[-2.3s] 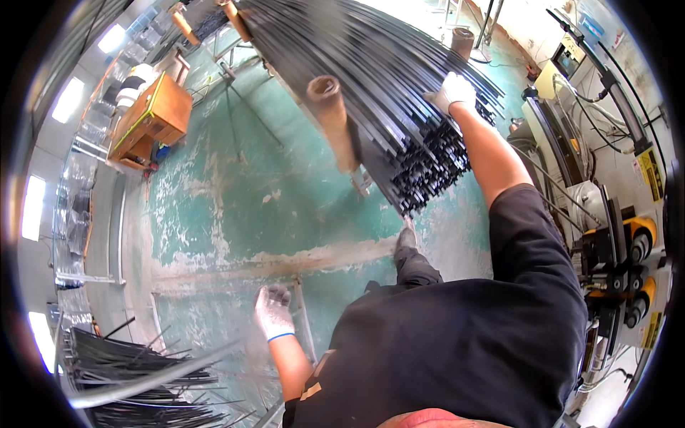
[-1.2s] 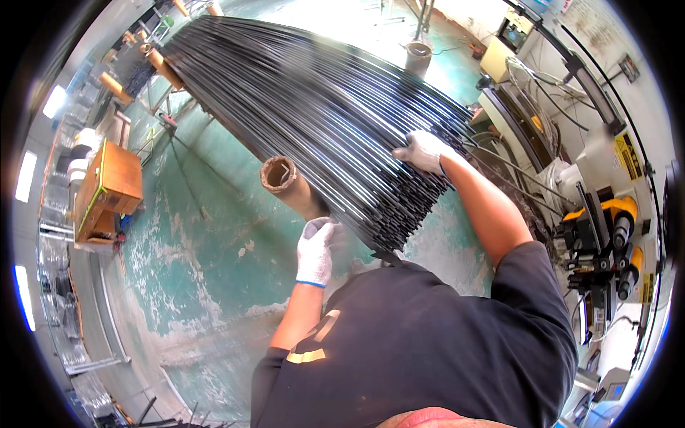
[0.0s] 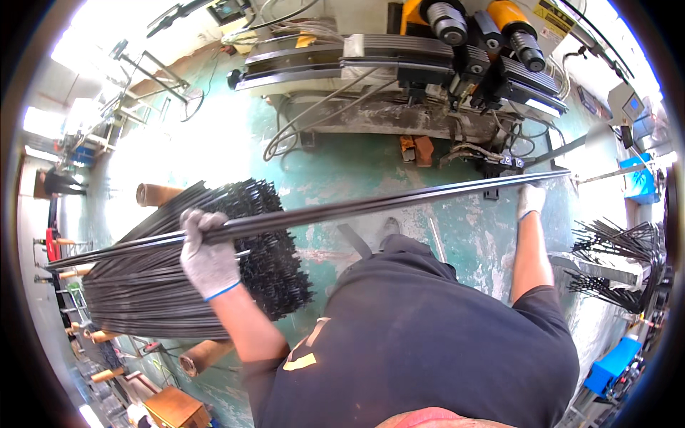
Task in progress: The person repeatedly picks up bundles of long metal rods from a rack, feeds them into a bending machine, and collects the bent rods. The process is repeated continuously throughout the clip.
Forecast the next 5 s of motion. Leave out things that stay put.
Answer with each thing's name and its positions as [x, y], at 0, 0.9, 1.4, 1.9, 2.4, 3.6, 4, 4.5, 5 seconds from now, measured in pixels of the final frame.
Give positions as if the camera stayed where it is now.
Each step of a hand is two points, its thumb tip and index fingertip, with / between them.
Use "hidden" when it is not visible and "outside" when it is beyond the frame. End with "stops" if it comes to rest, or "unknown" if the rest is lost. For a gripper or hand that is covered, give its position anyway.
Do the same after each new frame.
bundle of long black metal rods: [316, 215] [428, 57] [418, 57] [420, 60] [418, 63] [371, 66] [367, 66] [411, 83] [439, 156]
left hand: [185, 222]/[187, 216] [250, 60]/[263, 58] [304, 38]/[319, 38] [296, 45]/[310, 44] [282, 50]/[293, 48] [158, 101]/[164, 100] [164, 100]/[167, 95] [159, 100]/[166, 95] [229, 120]/[242, 124]
right hand: [526, 180]/[529, 178] [501, 71]/[498, 67] [491, 75]/[487, 70] [488, 73]/[485, 70] [498, 106]/[497, 99] [452, 176]/[447, 178] [443, 159]/[441, 164] [435, 162]/[432, 167] [439, 156]/[437, 165]

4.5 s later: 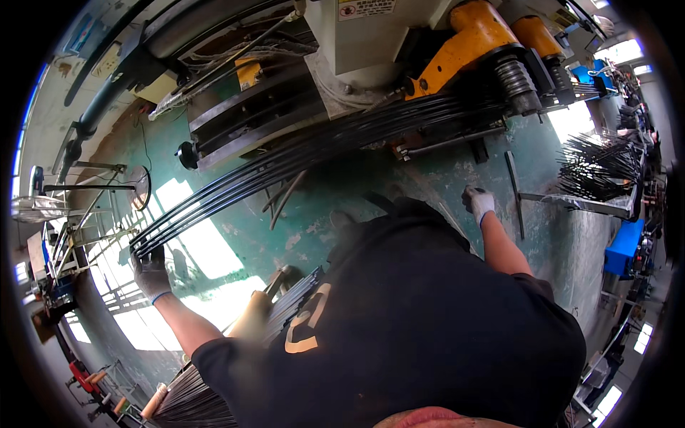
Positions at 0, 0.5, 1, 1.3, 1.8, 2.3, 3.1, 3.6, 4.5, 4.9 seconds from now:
bundle of long black metal rods: [428, 111] [428, 140] [428, 140] [428, 140] [428, 140] [529, 88] [554, 90] [550, 88] [550, 87] [545, 83]
left hand: [133, 254]/[137, 241] [236, 232]/[248, 223] [351, 190]/[353, 185] [341, 194]/[339, 186] [337, 170]/[323, 159] [264, 129]/[272, 103] unknown
right hand: [467, 187]/[465, 191] [462, 172]/[460, 179] [473, 152]/[473, 157] [480, 191]/[480, 195] [518, 129]/[513, 126] [530, 85]/[519, 82] [538, 80]/[529, 75] [530, 77]/[523, 71] stops

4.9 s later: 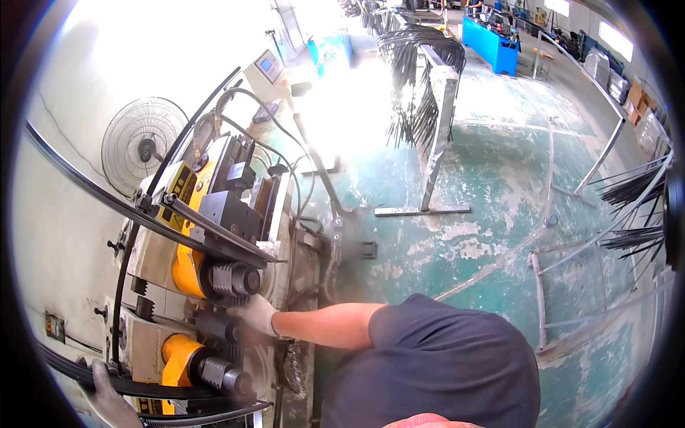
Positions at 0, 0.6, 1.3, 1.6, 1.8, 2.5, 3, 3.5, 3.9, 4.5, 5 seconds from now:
bundle of long black metal rods: [232, 306] [243, 304] [245, 305] [241, 307] [251, 312] [415, 295] [489, 319] [507, 354] [518, 382] [585, 375] [569, 341]
left hand: [90, 363]/[85, 359] [97, 384]/[86, 375] [93, 392]/[98, 390] [102, 396]/[101, 391] [106, 419]/[106, 411] outside [439, 279]/[441, 283] [504, 367]/[501, 367] outside unknown
right hand: [232, 313]/[231, 304] [241, 307]/[241, 305] [239, 321]/[239, 313] [235, 315]/[237, 310] [241, 314]/[244, 312] [389, 272]/[390, 270] [533, 139]/[520, 129] [517, 355]/[483, 369] [503, 386]/[498, 379] [527, 376]/[518, 385] [430, 380]/[426, 383]

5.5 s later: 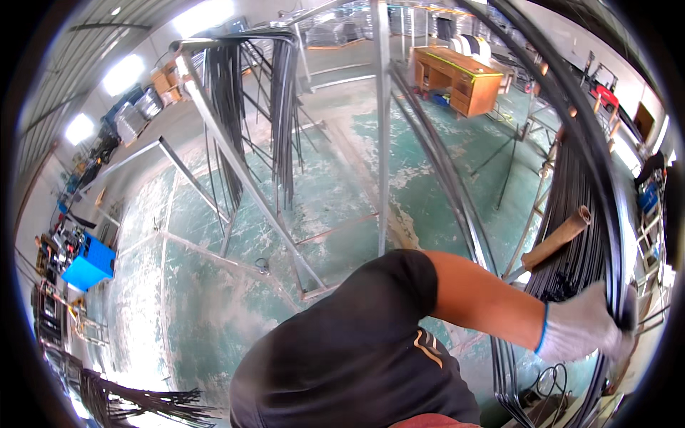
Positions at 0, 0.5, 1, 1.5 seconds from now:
bundle of long black metal rods: [562, 422] [565, 400] [513, 39] [216, 99]
left hand: [627, 338]/[625, 326] [625, 311]/[619, 299] outside [265, 115]/[261, 104]
right hand: outside/[558, 425] [570, 395]/[568, 396] [589, 165]/[593, 140] [188, 93]/[185, 82]

